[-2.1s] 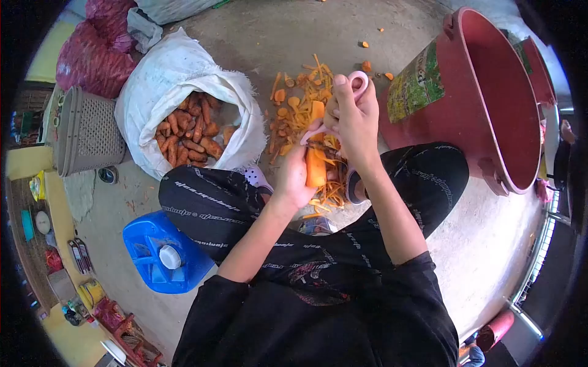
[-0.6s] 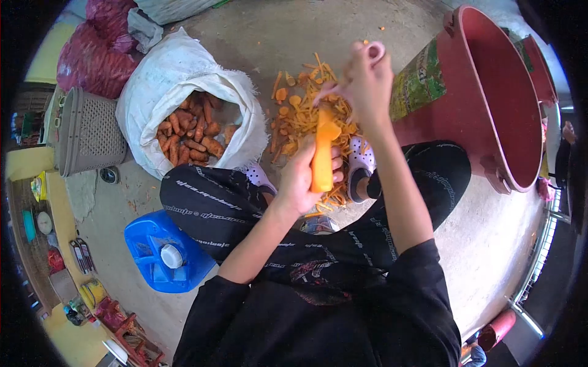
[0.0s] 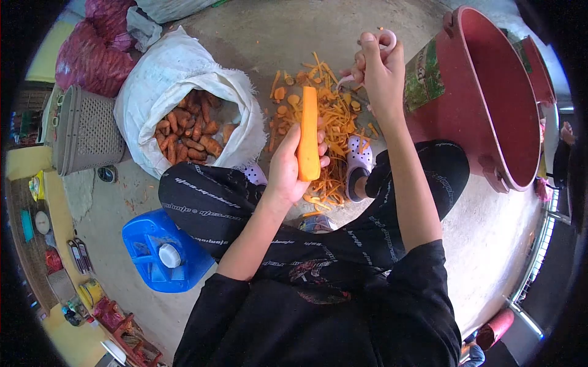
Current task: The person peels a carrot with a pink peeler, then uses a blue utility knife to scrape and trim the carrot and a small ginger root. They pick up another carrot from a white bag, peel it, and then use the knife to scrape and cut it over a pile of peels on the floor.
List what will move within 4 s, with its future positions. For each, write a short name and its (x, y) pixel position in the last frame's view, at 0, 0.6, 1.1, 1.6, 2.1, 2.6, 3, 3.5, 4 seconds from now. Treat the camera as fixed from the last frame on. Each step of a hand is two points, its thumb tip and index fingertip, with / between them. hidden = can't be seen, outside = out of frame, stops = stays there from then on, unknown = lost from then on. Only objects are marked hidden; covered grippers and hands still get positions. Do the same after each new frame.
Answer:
long peeled carrot: (309, 134) (307, 133) (314, 137) (315, 150) (304, 129) (287, 121) (285, 126) (307, 148) (302, 132)
pink peeler: (362, 72) (330, 132) (327, 130) (332, 98) (345, 83) (343, 125) (329, 124) (316, 88) (356, 68)
left hand: (297, 124)/(320, 122) (295, 124)/(315, 120) (306, 133)/(318, 131) (305, 130)/(324, 129) (289, 123)/(308, 121) (272, 115)/(294, 110) (272, 113)/(294, 116) (292, 124)/(306, 125) (292, 119)/(312, 125)
right hand: (368, 37)/(371, 44) (337, 87)/(340, 98) (329, 85)/(334, 95) (344, 60)/(347, 68) (320, 77)/(340, 78) (327, 133)/(342, 123) (354, 71)/(335, 76) (321, 42)/(319, 53) (362, 33)/(361, 43)

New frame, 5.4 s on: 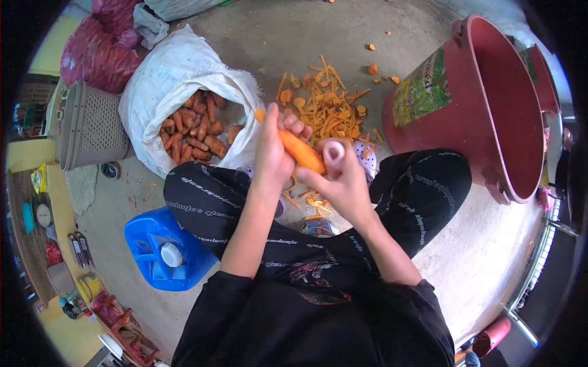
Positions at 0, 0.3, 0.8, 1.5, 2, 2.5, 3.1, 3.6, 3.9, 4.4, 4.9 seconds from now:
long peeled carrot: (292, 144) (290, 152) (479, 64) hidden hidden hidden hidden hidden hidden hidden hidden
pink peeler: (334, 157) (329, 163) (456, 114) (320, 131) (334, 124) stops
thick tapered carrot: hidden hidden hidden hidden hidden (194, 100) (291, 136) (299, 132) (299, 131) (302, 133) (297, 131)
blue-handled knife: (324, 150) (324, 150) (324, 150) (320, 144) (318, 141) (312, 137) (333, 122) (329, 126) (333, 124) (328, 131) (322, 143)
left hand: (270, 104)/(278, 123) (245, 94)/(255, 113) (148, 107)/(164, 99) (214, 114)/(207, 112) (221, 117)/(209, 111) (191, 86)/(197, 87) (306, 140)/(293, 127) (306, 140)/(291, 119) (306, 136)/(290, 118) (308, 139)/(294, 121) (302, 140)/(288, 126)
right hand: (305, 170)/(326, 148) (303, 176)/(318, 161) (495, 87)/(475, 67) (311, 126)/(317, 131) (321, 147)/(326, 140) (309, 142)/(316, 139) (335, 132)/(342, 131) (295, 151)/(334, 144) (295, 149)/(335, 143) (297, 148)/(331, 146) (293, 141)/(321, 147)

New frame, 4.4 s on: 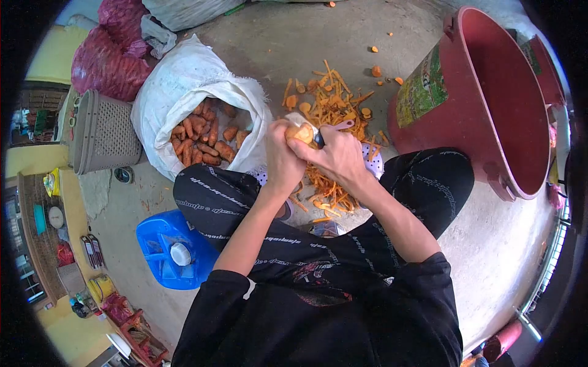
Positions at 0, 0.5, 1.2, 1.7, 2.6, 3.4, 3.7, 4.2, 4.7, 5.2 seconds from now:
pink peeler: (342, 127) (342, 127) (342, 127) (342, 127) (342, 127) (342, 127) (336, 128) (337, 129) (340, 94) (315, 136)
thick tapered carrot: (299, 136) (296, 134) (283, 130) (294, 128) (304, 136) (293, 131) (298, 123) (295, 114) (294, 130) (294, 141)
blue-handled knife: (311, 131) (308, 142) (337, 134) (331, 107) (310, 134) (326, 154) (338, 170) stops
left hand: (306, 142)/(290, 124) (301, 142)/(286, 129) (294, 130)/(292, 122) (308, 139)/(298, 123) (306, 148)/(301, 132) (289, 122)/(295, 122) (291, 115)/(298, 115) (294, 107)/(302, 106) (283, 117)/(300, 119) (285, 124)/(293, 137)
right hand: (292, 150)/(328, 148) (289, 143)/(319, 148) (331, 147)/(345, 136) (308, 126)/(344, 124) (297, 148)/(331, 141) (328, 159)/(337, 159) (336, 119)/(346, 126) (333, 121)/(343, 123) (335, 77)/(335, 83) (339, 85)/(322, 107)

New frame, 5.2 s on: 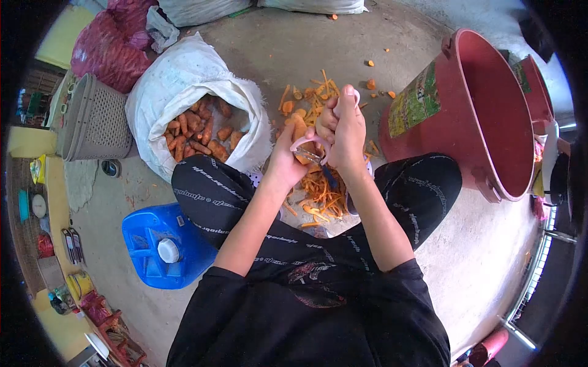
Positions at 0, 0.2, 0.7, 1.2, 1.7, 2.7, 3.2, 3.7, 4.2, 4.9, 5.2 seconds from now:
pink peeler: (323, 133) (323, 131) (328, 115) (340, 68) (333, 127) (335, 76) (337, 127) (337, 98) (350, 81) (336, 130) (333, 117)
thick tapered carrot: (300, 138) (301, 137) (315, 155) (309, 139) (300, 134) (311, 143) (303, 136) (322, 158) (309, 141) (307, 138) (314, 153)
left hand: (293, 121)/(300, 133) (292, 122)/(302, 133) (303, 133)/(319, 129) (299, 127)/(314, 133) (288, 126)/(308, 127) (299, 130)/(314, 136) (300, 128)/(311, 127) (307, 140)/(327, 138) (299, 130)/(315, 132) (299, 132)/(310, 141) (299, 132)/(318, 130)
right hand: (351, 88)/(334, 106) (348, 87)/(333, 104) (334, 73)/(327, 90) (332, 58)/(336, 66) (344, 96)/(331, 114) (334, 47)/(335, 61) (353, 93)/(340, 111) (349, 65)/(341, 81) (352, 60)/(348, 72) (344, 97)/(332, 115) (337, 80)/(329, 98)

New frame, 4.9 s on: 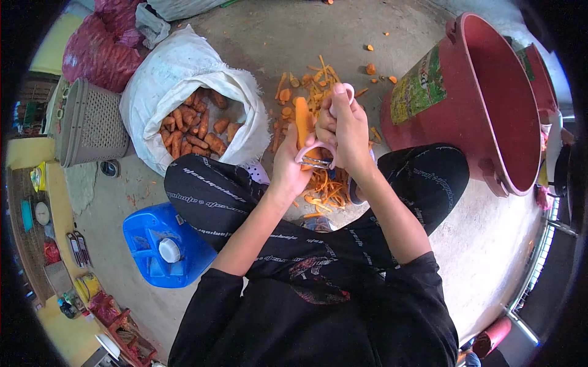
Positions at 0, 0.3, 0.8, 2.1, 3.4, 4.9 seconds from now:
pink peeler: (327, 135) (327, 115) (336, 73) (325, 94) (329, 107) (327, 107)
thick tapered carrot: (303, 130) (311, 145) (309, 138) (312, 145) (314, 152) (310, 151)
left hand: (295, 124)/(306, 133) (294, 124)/(315, 121) (296, 125)/(318, 126) (297, 131)/(314, 129) (299, 130)/(316, 131) (296, 132)/(310, 127)
right hand: (341, 86)/(329, 106) (333, 67)/(326, 87) (336, 42)/(336, 57) (334, 55)/(329, 73) (340, 63)/(331, 81) (336, 62)/(328, 81)

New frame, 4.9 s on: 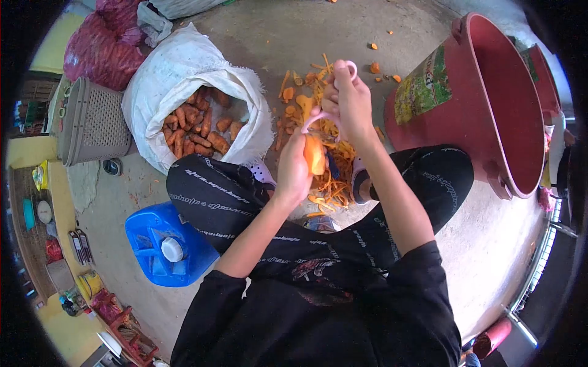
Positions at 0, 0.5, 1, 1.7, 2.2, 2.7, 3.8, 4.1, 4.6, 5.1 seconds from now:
pink peeler: (332, 107) (345, 50) (331, 130) (330, 82) (347, 113) (331, 136) (324, 74) (346, 41) (332, 129) (339, 56)
thick tapered carrot: (314, 152) (310, 136) (309, 131) (320, 145) (310, 135) (307, 134) (310, 138) (307, 133) (314, 136) (313, 142)
left hand: (300, 133)/(315, 128) (300, 128)/(316, 127) (296, 124)/(308, 126) (305, 131)/(331, 134) (297, 127)/(313, 125) (297, 125)/(312, 120) (296, 128)/(310, 129) (295, 125)/(312, 120) (298, 129)/(308, 133) (303, 130)/(322, 134)
right hand: (341, 62)/(333, 81) (332, 35)/(336, 48) (342, 79)/(333, 100) (333, 50)/(329, 60) (378, 63)/(360, 79) (349, 88)/(336, 107) (330, 41)/(323, 54) (336, 35)/(345, 46) (343, 79)/(334, 96) (332, 47)/(338, 52)

